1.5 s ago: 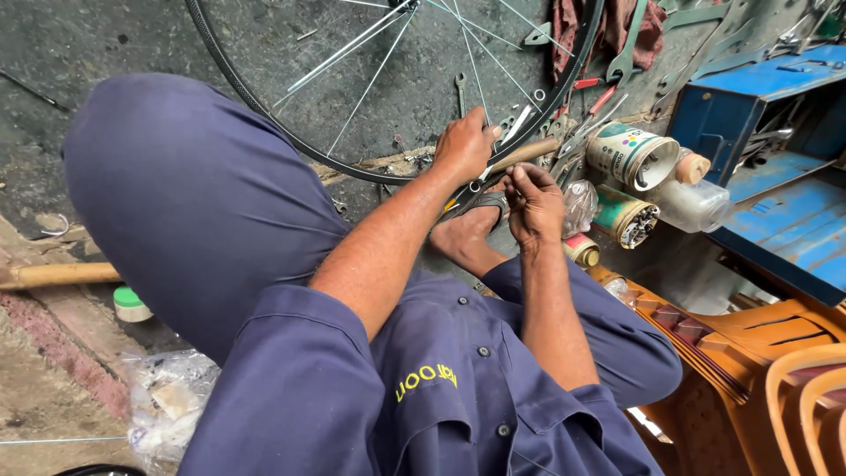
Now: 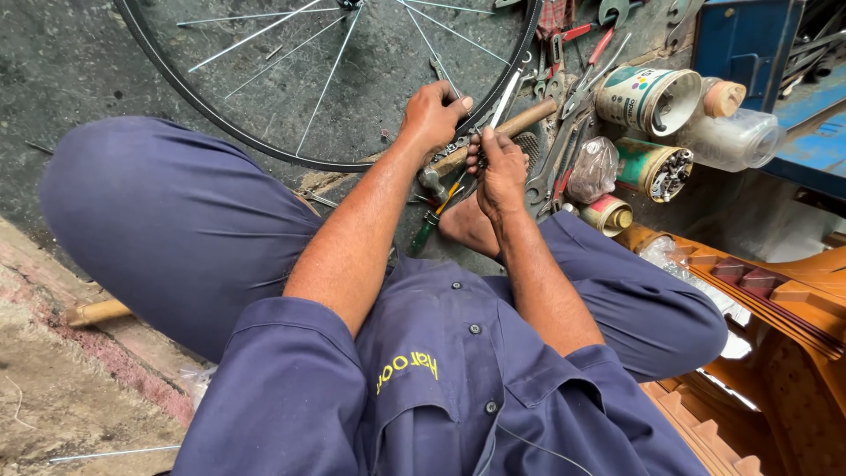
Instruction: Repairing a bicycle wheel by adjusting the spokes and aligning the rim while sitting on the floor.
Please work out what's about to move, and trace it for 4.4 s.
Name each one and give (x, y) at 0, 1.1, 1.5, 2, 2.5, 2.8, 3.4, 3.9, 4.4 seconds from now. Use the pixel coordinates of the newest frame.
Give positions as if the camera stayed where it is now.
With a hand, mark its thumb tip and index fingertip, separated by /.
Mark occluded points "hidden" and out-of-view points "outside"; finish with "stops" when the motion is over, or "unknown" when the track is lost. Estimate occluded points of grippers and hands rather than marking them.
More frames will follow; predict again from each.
black bicycle wheel with silver spokes: (346, 8) (347, 8) (346, 7) (347, 6) outside outside outside outside outside
left hand: (470, 100)/(457, 110) (469, 99)/(454, 106) (470, 97)/(455, 106) (472, 96)/(458, 105) (405, 60)/(384, 43) (308, 19)/outside (426, 26)/outside (419, 44)/(393, 16) (386, 36)/(371, 27)
right hand: (488, 129)/(476, 137) (493, 123)/(476, 140) (488, 123)/(474, 138) (499, 119)/(476, 138) (467, 116)/(472, 120) (463, 114)/(467, 121) (459, 118)/(467, 121) (494, 106)/(497, 107) (497, 101)/(497, 104)

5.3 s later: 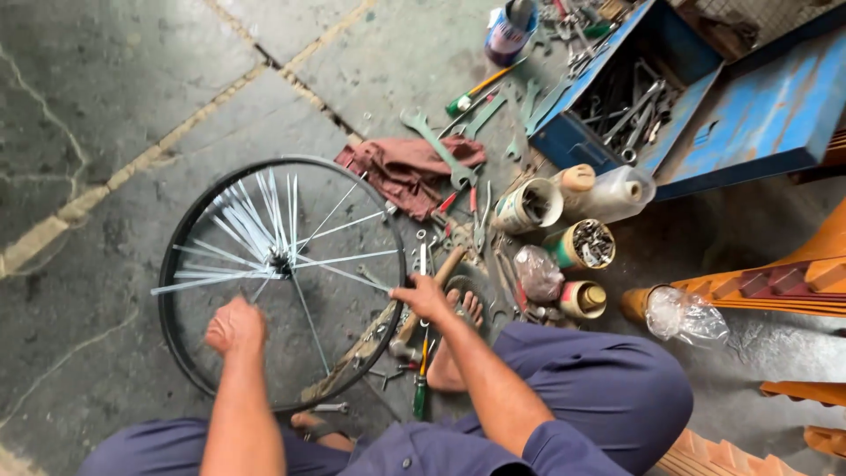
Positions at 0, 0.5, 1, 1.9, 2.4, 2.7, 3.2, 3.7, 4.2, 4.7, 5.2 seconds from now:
black bicycle wheel with silver spokes: (280, 267) (277, 298) (278, 297) (292, 296) (291, 301) (292, 302) (288, 301) (278, 291) stops
left hand: (254, 308)/(245, 307) (374, 340)/(379, 346) (387, 313)/(390, 320) (390, 298)/(387, 306) (391, 299)/(390, 308) (392, 299)/(390, 309) (395, 302)/(396, 304) (392, 303)/(390, 310) stops
right hand: (391, 293)/(402, 286) (396, 303)/(397, 300) (429, 304)/(426, 297) (414, 311)/(416, 303) (406, 314)/(406, 304) (407, 313)/(407, 304) (405, 310)/(408, 302) (401, 316)/(403, 304) (408, 305)/(398, 303) (399, 310)/(395, 301) (397, 313)/(389, 304)

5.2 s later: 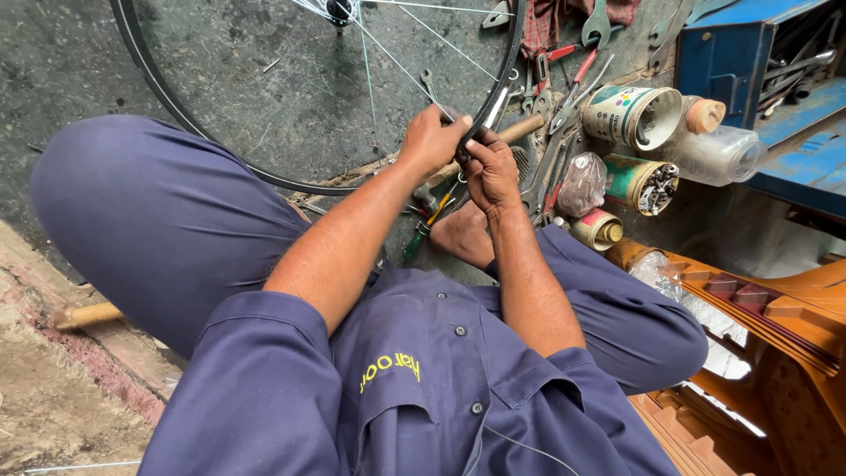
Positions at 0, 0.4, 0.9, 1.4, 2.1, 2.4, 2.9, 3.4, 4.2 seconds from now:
black bicycle wheel with silver spokes: (334, 19) (342, 16) (336, 10) (333, 14) (331, 15) (341, 9) (309, 14) (317, 26) (323, 35)
left hand: (465, 121)/(449, 128) (466, 107)/(444, 108) (466, 124)/(455, 121) (465, 120)/(454, 123) (466, 118)/(455, 117) (404, 118)/(383, 105) (431, 126)/(424, 119) (442, 110)/(427, 107) (443, 108)/(430, 107)
right hand: (470, 141)/(465, 124) (480, 127)/(470, 126) (481, 121)/(469, 126) (478, 120)/(466, 128) (477, 120)/(464, 128) (481, 118)/(466, 123) (475, 131)/(478, 122) (473, 132)/(476, 131) (461, 138)/(466, 130)

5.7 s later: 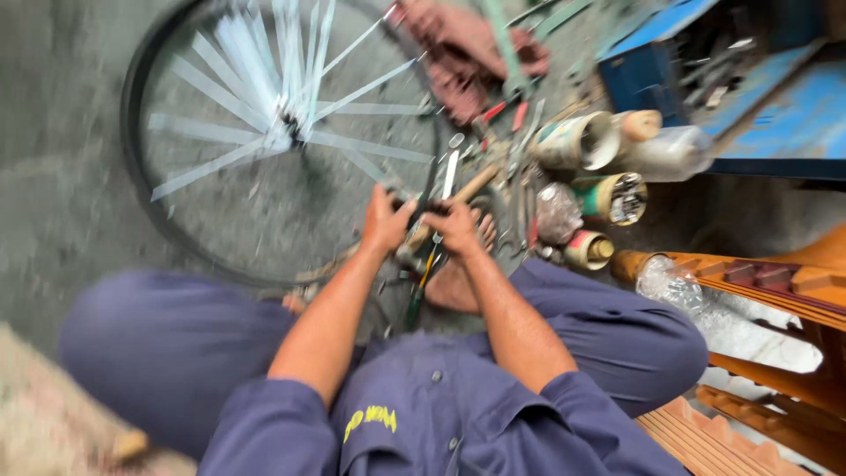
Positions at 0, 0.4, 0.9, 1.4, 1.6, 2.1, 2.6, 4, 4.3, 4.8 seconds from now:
black bicycle wheel with silver spokes: (290, 132) (286, 128) (280, 132) (298, 122) (294, 120) (294, 119) (292, 120) (305, 116) (305, 112) (304, 122)
left hand: (413, 199)/(396, 185) (411, 199)/(393, 184) (421, 212)/(400, 196) (412, 206)/(403, 193) (409, 204)/(401, 190) (408, 200)/(401, 187) (407, 200)/(399, 187) (305, 153)/(301, 150) (300, 117)/(304, 128) (283, 128)/(276, 130)
right hand: (420, 218)/(422, 207) (422, 208)/(419, 202) (427, 197)/(420, 202) (433, 181)/(427, 192) (433, 183)/(428, 194) (433, 178)/(426, 193) (430, 180)/(426, 195) (418, 187)/(418, 196) (415, 194)/(420, 196) (414, 194)/(420, 197)

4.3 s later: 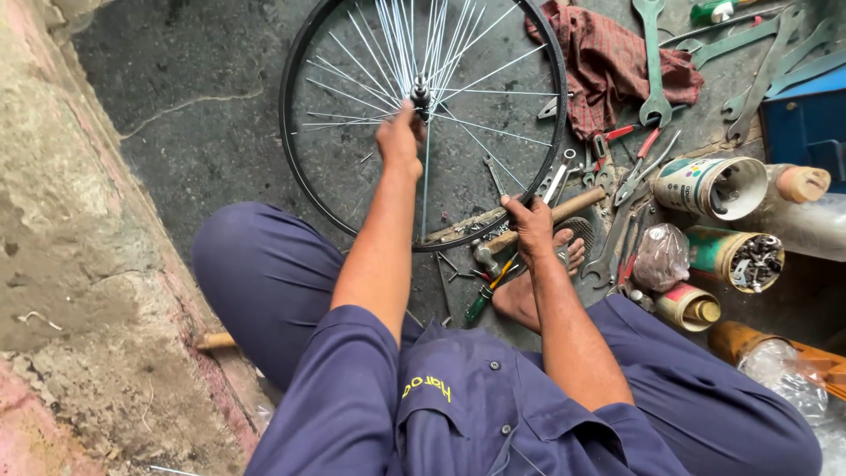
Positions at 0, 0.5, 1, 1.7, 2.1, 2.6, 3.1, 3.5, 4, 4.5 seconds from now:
black bicycle wheel with silver spokes: (420, 100) (418, 110) (414, 110) (418, 106) (421, 105) (420, 106) (422, 105) (419, 99) (391, 103) (407, 117)
left hand: (415, 105)/(416, 115) (398, 113)/(391, 114) (371, 105)/(364, 104) (370, 156)/(367, 165) (373, 148)/(365, 113) (376, 143)/(379, 130) (376, 135)/(376, 130) (469, 191)/(460, 195) (471, 186)/(464, 190) (498, 180)/(490, 190)

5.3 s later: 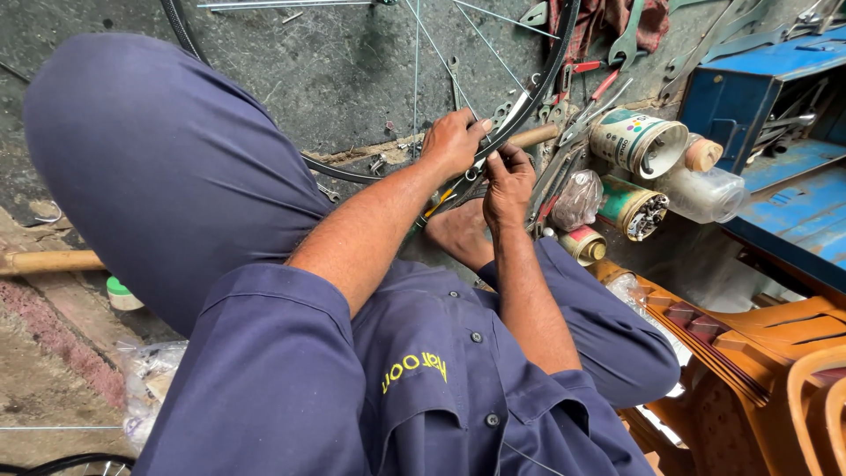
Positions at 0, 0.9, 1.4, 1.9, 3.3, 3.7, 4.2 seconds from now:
black bicycle wheel with silver spokes: (378, 11) outside outside outside outside outside outside
left hand: (489, 123)/(475, 132) (488, 131)/(474, 131) (491, 119)/(478, 124) (488, 119)/(473, 119) (489, 118)/(470, 123) (491, 118)/(476, 123) (439, 98)/(415, 71)
right hand: (491, 152)/(493, 143) (491, 144)/(493, 136) (492, 141)/(496, 126) (490, 144)/(496, 128) (505, 133)/(499, 133) (497, 137)/(493, 129) (496, 132)/(496, 128)

